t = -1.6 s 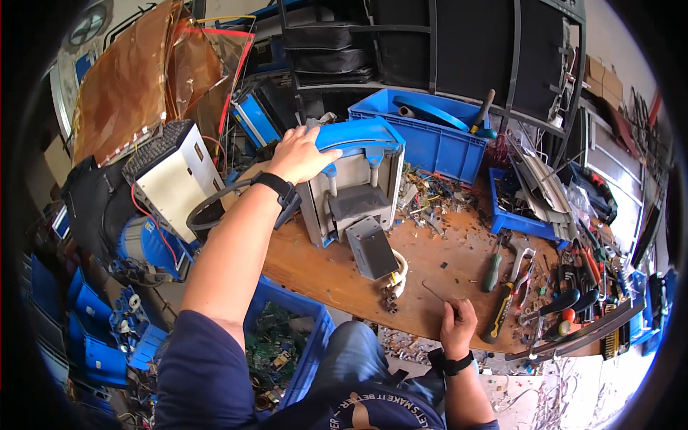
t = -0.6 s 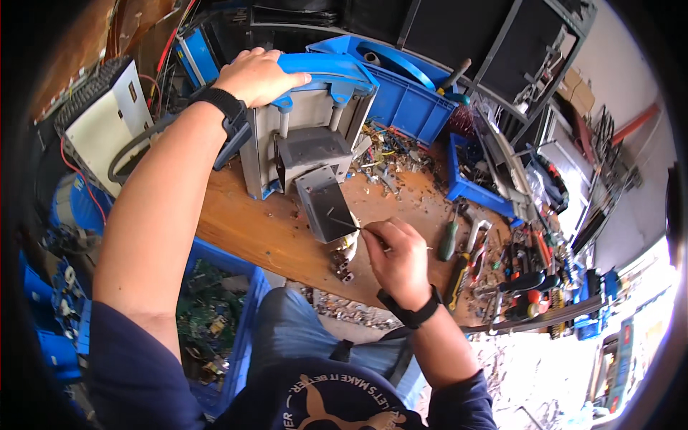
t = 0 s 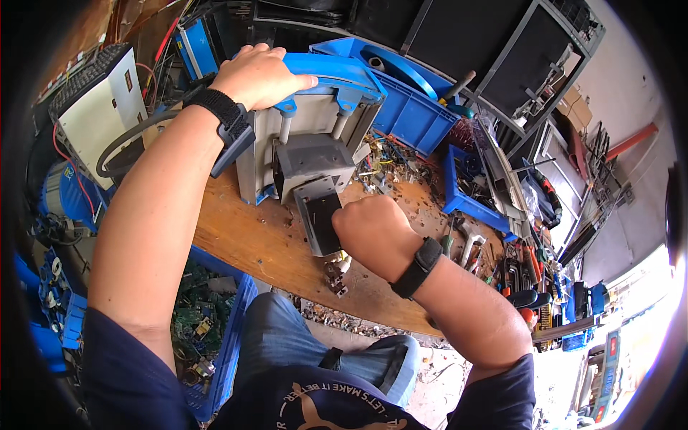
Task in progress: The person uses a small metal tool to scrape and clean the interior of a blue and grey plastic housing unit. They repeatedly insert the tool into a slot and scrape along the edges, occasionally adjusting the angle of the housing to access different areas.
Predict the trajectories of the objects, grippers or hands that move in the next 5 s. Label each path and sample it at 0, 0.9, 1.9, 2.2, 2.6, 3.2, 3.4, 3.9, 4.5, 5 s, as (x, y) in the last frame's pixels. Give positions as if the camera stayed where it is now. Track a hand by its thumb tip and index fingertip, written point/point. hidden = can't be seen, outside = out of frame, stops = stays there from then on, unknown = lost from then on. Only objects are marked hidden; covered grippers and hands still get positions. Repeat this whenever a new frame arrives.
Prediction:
small metal hex key: (345, 226) (334, 208) (333, 207) (336, 206) (335, 208) (334, 210) (333, 207) (336, 206) (323, 202) hidden
right hand: (353, 231)/(356, 232) (354, 207)/(348, 204) (354, 208)/(348, 204) (356, 206)/(352, 203) (352, 209)/(350, 204) (350, 207)/(346, 205) (350, 207)/(345, 204) (352, 207)/(356, 198) (339, 187)/(345, 184) (283, 226)/(268, 199)

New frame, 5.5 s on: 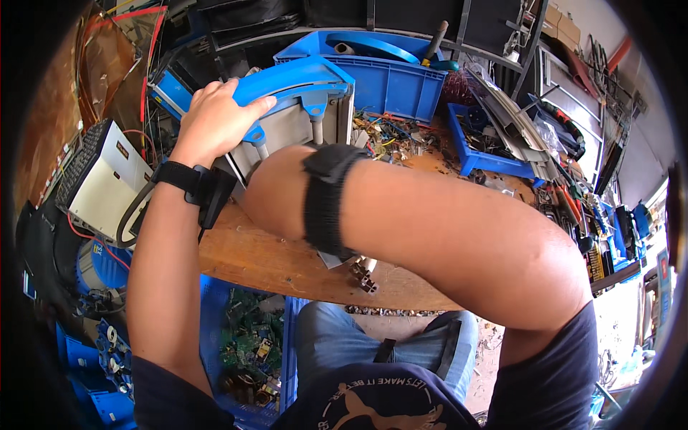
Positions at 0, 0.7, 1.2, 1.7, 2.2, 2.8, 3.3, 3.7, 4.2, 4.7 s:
blue and grey housing unit with metal bracket: (292, 134) (290, 151) stops
small metal hex key: hidden (343, 223) (340, 211) (339, 213) (338, 214) (340, 209) (326, 202) (331, 207) (336, 213) (341, 218)
right hand: (287, 222)/(288, 211) (369, 206)/(370, 207) (366, 205)/(365, 205) (365, 206)/(364, 207) (364, 205)/(366, 206) (354, 207)/(357, 198) (338, 200)/(342, 189) (287, 257)/(271, 237) (332, 204)/(334, 198) (368, 214)/(365, 212)

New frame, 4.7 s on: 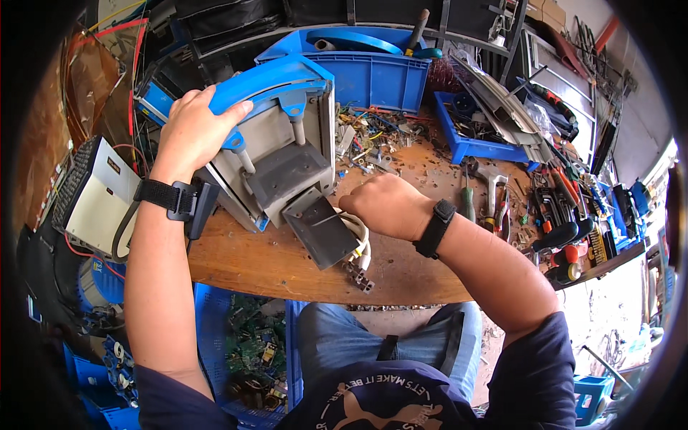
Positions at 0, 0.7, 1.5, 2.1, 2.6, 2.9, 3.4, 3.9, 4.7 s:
blue and grey housing unit with metal bracket: (278, 149) (277, 150) (278, 149) (279, 148) (277, 144) (276, 146) (276, 143) (273, 144) (261, 155)
small metal hex key: (332, 216) (325, 213) (326, 213) (328, 212) hidden hidden hidden hidden (417, 268)
right hand: (360, 210)/(357, 208) (350, 208)/(346, 206) (346, 208)/(345, 205) (340, 211)/(344, 200) (290, 234)/(286, 223) (280, 253)/(270, 245) (268, 250)/(260, 235) (258, 252)/(256, 242) (430, 276)/(435, 275)

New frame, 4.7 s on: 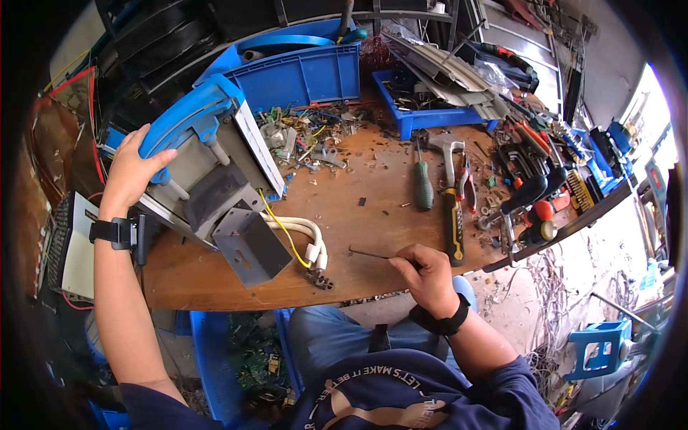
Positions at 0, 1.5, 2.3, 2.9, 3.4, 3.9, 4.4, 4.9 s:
small metal hex key: (377, 256) (375, 252) (376, 251) (381, 251) (377, 257) (358, 243) (304, 233) (269, 237)
left hand: (169, 154)/(146, 126) (173, 153)/(145, 128) (175, 155)/(145, 128) (176, 141)/(151, 129) (167, 141)/(142, 128) (168, 140)/(142, 128) (165, 140)/(142, 127) (171, 137)/(143, 124)
right hand: (392, 262)/(398, 260) (390, 259)/(397, 260) (390, 259)/(399, 261) (397, 256)/(402, 258) (388, 260)/(395, 261) (374, 252)/(379, 247) (319, 236)/(322, 234) (292, 233)/(290, 228)

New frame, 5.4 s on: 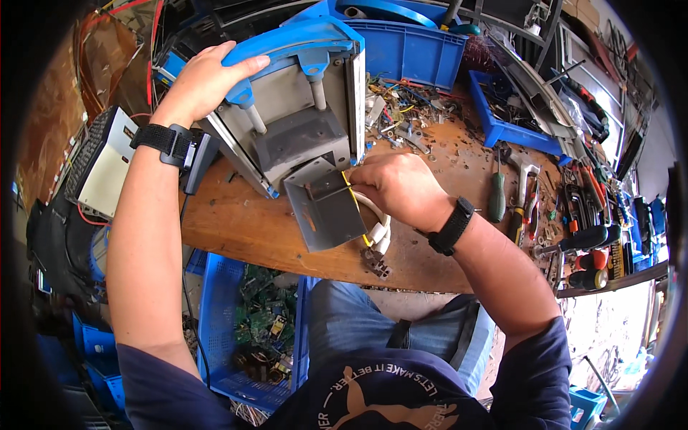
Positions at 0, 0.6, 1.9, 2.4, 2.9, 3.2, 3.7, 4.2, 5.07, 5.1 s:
blue and grey housing unit with metal bracket: (294, 118) (293, 120) (295, 119) (302, 112) (291, 112) (295, 98) (293, 118) stops
small metal hex key: (338, 190) (335, 193) (338, 189) hidden hidden hidden (359, 197) (341, 192) stops
right hand: (361, 189)/(361, 187) (358, 193)/(360, 190) (357, 186)/(366, 177) (279, 226)/(265, 202) (262, 215)/(259, 199) (286, 189)/(291, 181) (393, 188)/(395, 188) (371, 181)/(368, 180) (366, 182)/(365, 181) (365, 182)/(364, 181)

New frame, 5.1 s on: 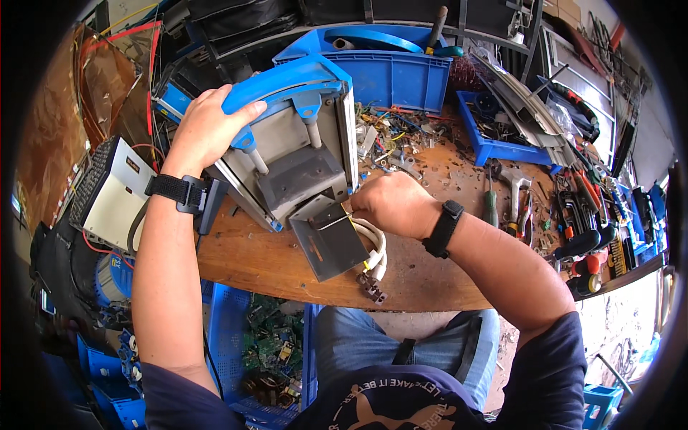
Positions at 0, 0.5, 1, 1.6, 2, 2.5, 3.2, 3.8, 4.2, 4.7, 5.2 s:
small metal hex key: (340, 219) (337, 219) hidden hidden hidden (350, 228) (344, 235) (345, 235) (344, 236) (337, 219) (339, 220)
left hand: (261, 104)/(224, 88) (263, 105)/(227, 87) (264, 107)/(233, 89) (268, 108)/(239, 87) (268, 107)/(238, 84) (264, 106)/(233, 90) (262, 105)/(225, 88) (261, 105)/(225, 86) unknown
right hand: (362, 212)/(361, 211) (355, 212)/(358, 201) (262, 269)/(267, 252) (278, 253)/(273, 238) (279, 228)/(281, 222) (373, 222)/(379, 216) (359, 241)/(366, 239) (361, 238)/(368, 237) (360, 241)/(364, 242) (353, 216)/(354, 208) (352, 217)/(353, 210)

